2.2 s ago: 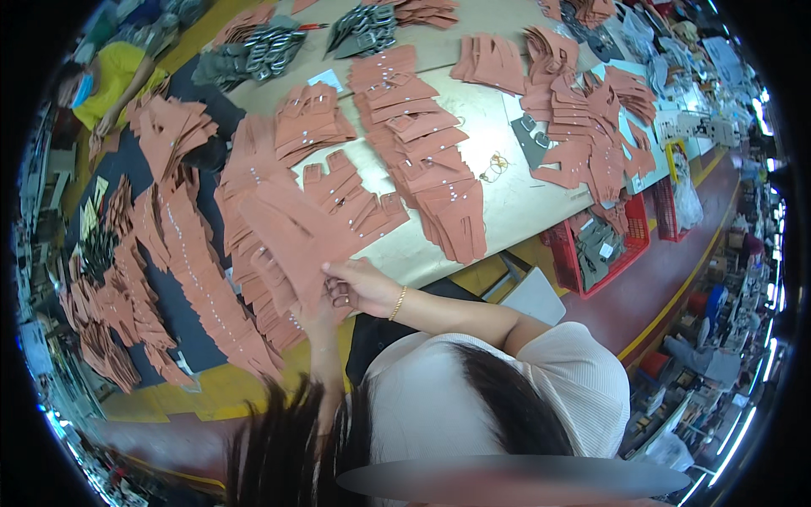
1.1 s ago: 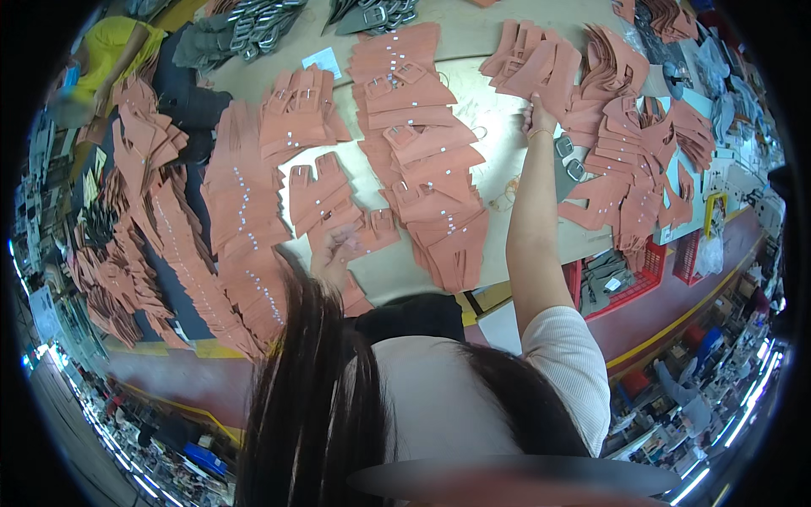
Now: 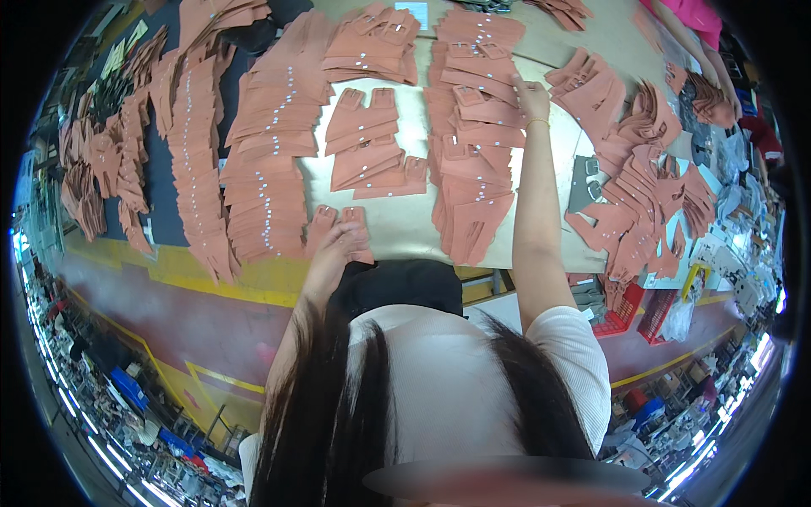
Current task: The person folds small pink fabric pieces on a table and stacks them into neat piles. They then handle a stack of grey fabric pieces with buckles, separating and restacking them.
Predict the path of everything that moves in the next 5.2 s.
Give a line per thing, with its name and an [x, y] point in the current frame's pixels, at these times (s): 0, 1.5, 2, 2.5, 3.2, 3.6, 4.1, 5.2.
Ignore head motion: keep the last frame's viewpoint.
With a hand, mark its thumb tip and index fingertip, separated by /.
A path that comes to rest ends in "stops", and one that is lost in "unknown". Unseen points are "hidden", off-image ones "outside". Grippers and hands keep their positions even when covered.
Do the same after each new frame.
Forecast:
pink buckle piece: [479, 63] [483, 65] [447, 74] [337, 186] [240, 242] [249, 184] [253, 160] [271, 147]
pink buckle piece: [367, 161] [367, 161] [357, 153] [320, 184] [226, 227] [240, 167] [244, 148] [246, 155]
left hand: [352, 233]/[359, 227] [341, 146]/[345, 152] [337, 154]/[355, 138] [317, 181]/[335, 168] [226, 230]/[233, 201] [233, 173]/[271, 154] [244, 154]/[264, 141] [266, 158]/[271, 147]
right hand: [511, 75]/[519, 89] [516, 73]/[522, 83] [483, 52]/[480, 46] [369, 199]/[370, 199] [301, 151]/[294, 149] [295, 147]/[292, 150] [291, 151]/[290, 152] [352, 148]/[338, 148]

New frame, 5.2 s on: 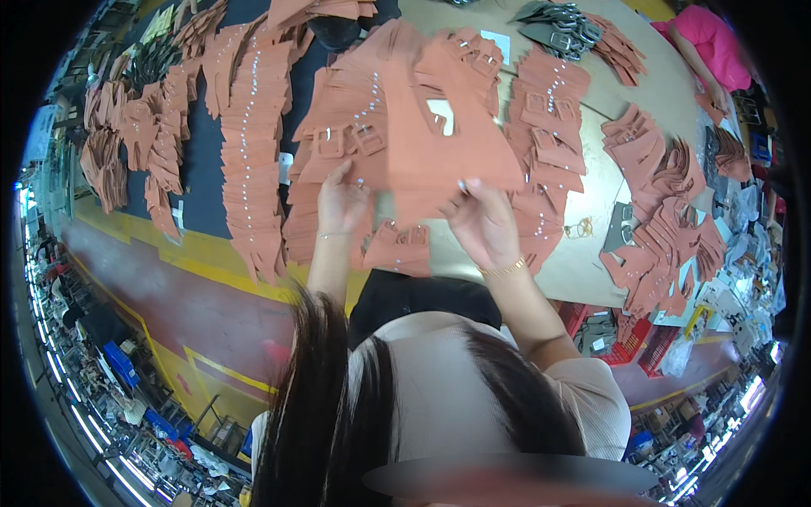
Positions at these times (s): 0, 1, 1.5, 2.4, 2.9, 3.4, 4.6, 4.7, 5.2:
pink slotted fabric panel: [444, 139] [453, 142] [648, 158] [642, 162] stops
pink buckle piece: [551, 117] [551, 117] [551, 117] [551, 117] [551, 116] [529, 88] [439, 184] [434, 189] [402, 247]
pink buckle piece: [445, 138] [445, 138] [445, 138] [445, 138] [445, 138] [441, 129] [389, 174] [378, 176] [359, 218]
left hand: [346, 162]/[351, 152] [430, 185]/[447, 194] [529, 169]/[520, 138] [412, 184]/[419, 183] [428, 147]/[440, 155] [440, 139]/[447, 139] [413, 175]/[409, 167] [406, 179]/[406, 171] [383, 224]/[388, 223]
right hand: [470, 180]/[457, 176] [446, 205]/[437, 219] [630, 176]/[628, 162] [593, 146]/[589, 161] [574, 132]/[581, 145] [559, 103]/[573, 120] [451, 198]/[459, 206] [450, 202]/[458, 210] [419, 155]/[419, 156]

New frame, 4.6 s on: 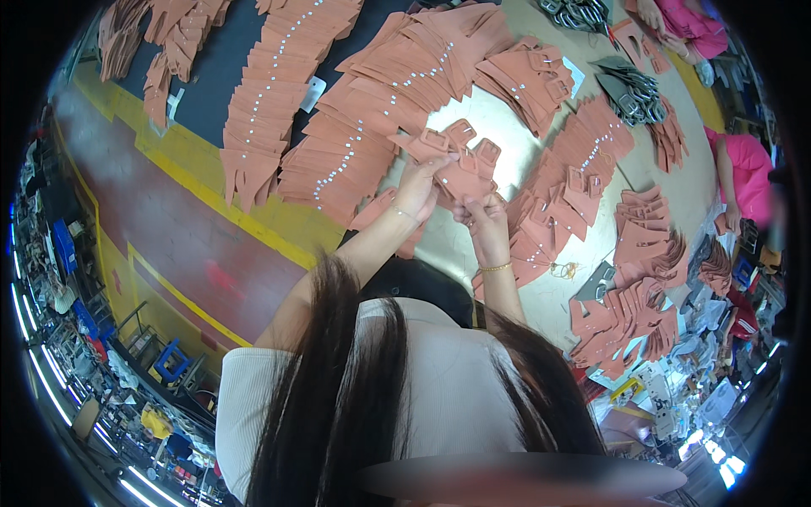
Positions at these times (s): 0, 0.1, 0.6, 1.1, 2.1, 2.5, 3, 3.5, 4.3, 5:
pink buckle piece: [468, 177] [460, 180] [404, 224] [398, 227] [404, 53] [415, 51] [430, 32] [421, 27] [418, 35] hidden
pink buckle piece: [428, 147] [417, 144] [376, 178] [376, 180] [399, 18] [413, 19] [436, 1] [434, 3] [415, 9] hidden
pink slotted fabric panel: hidden hidden hidden hidden hidden hidden hidden hidden [468, 98] [589, 159]
left hand: [446, 158]/[444, 148] [437, 158]/[440, 151] [392, 192]/[398, 193] [384, 199]/[392, 198] [396, 33]/[415, 25] [407, 32]/[425, 28] [427, 19]/[444, 18] [424, 17]/[442, 17] [416, 27]/[428, 34] [455, 145]/[465, 152]
right hand: [471, 195]/[475, 206] [467, 198]/[471, 209] [458, 140]/[456, 141] [445, 90]/[450, 73] [434, 93]/[454, 70] [432, 90]/[457, 64] [442, 80]/[442, 71] [454, 68]/[449, 64] [420, 148]/[414, 147] [482, 155]/[465, 156]

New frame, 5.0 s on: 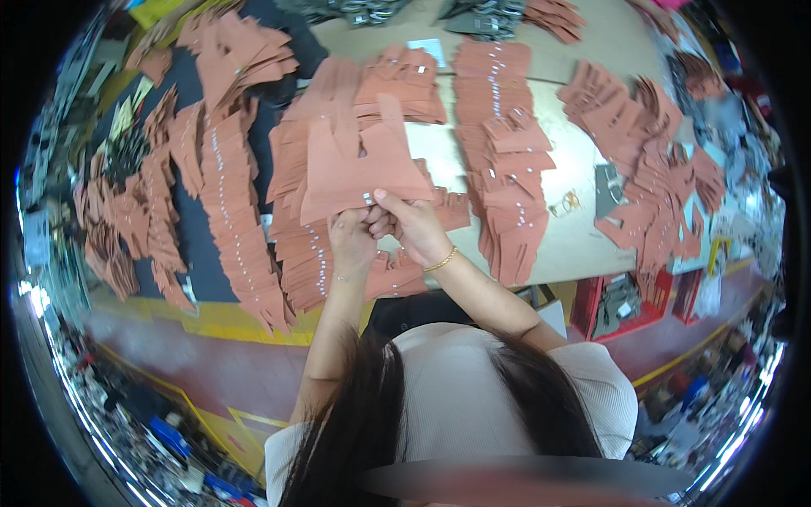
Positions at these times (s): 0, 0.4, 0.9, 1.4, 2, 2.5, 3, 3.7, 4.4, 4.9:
pink slotted fabric panel: [361, 165] [484, 155] [627, 120] [600, 111] [609, 119] stops
pink buckle piece: [516, 133] [516, 133] [516, 133] [516, 133] [516, 134] [516, 132] [512, 133] [412, 228] [319, 220] [311, 215]
pink buckle piece: [449, 210] [449, 210] [449, 210] [449, 210] [449, 210] [449, 210] [449, 210] [386, 229] [285, 224] [280, 214]
left hand: [358, 202]/[370, 200] [442, 177]/[449, 167] [449, 180]/[453, 171] [375, 216]/[380, 209] [383, 217]/[393, 215] [395, 233]/[405, 233] [427, 235]/[435, 235] [405, 246]/[407, 232] [311, 225]/[300, 211] [287, 221]/[294, 204]
right hand: [381, 192]/[371, 202] [458, 194]/[440, 191] [610, 139]/[607, 131] [589, 132]/[581, 137] [538, 135]/[548, 140] [545, 127]/[550, 127] [543, 128]/[548, 128] [448, 228]/[455, 224] [356, 202]/[372, 199] [337, 122]/[335, 107]

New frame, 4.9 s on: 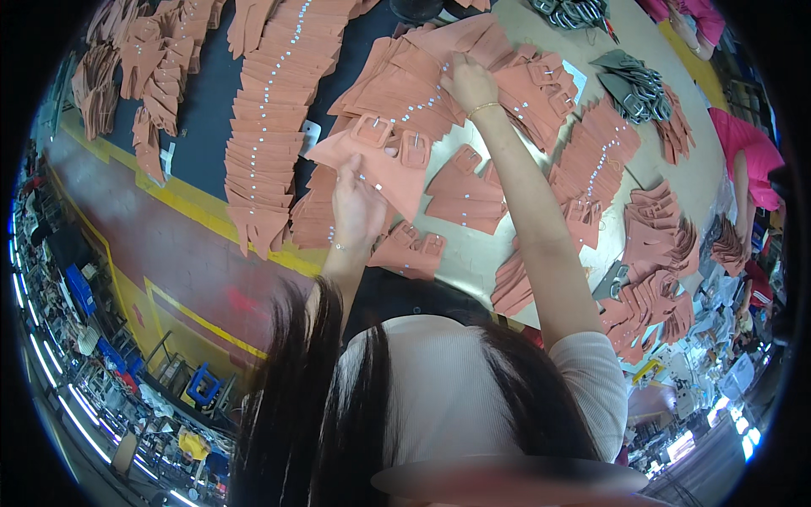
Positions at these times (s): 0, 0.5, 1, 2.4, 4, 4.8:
pink slotted fabric panel: [459, 42] [470, 40] [468, 43] [516, 144] [639, 238] [640, 239]
left hand: [354, 156]/[370, 139] [359, 158]/[375, 143] [364, 161]/[381, 146] [440, 136]/[460, 136] [438, 213]/[445, 211] [444, 209]/[445, 208]
right hand: [447, 75]/[455, 59] [462, 71]/[462, 51] [455, 76]/[463, 59] [449, 182]/[461, 166] [610, 225]/[598, 227] [607, 230]/[606, 233]

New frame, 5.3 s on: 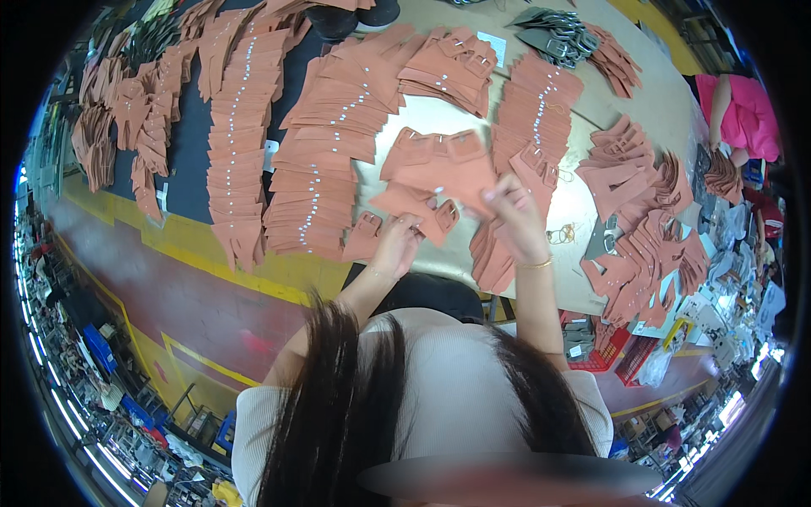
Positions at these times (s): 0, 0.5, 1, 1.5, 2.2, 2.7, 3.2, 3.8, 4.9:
pink buckle piece: [454, 171] [384, 190] [358, 195] [332, 156] hidden hidden hidden hidden hidden
pink buckle piece: [416, 209] [323, 179] [315, 173] [302, 131] hidden hidden hidden hidden hidden
pink slotted fabric panel: hidden hidden [379, 45] [378, 35] [418, 119] [501, 165] [616, 203] [614, 189] [615, 194]
left hand: [416, 216]/[417, 208] [351, 183]/[347, 169] [334, 186]/[336, 184] [310, 150]/[315, 150] [352, 120]/[366, 149] [430, 151]/[445, 161] [461, 205]/[464, 192] [416, 190]/[418, 184] [403, 188]/[411, 189]
right hand: [488, 191]/[498, 196] [398, 209]/[415, 211] [369, 76]/[373, 75] [363, 52]/[368, 52] [362, 213]/[366, 195] [428, 195]/[418, 175] [576, 204]/[577, 185] [595, 195]/[583, 195] [548, 192]/[549, 201]

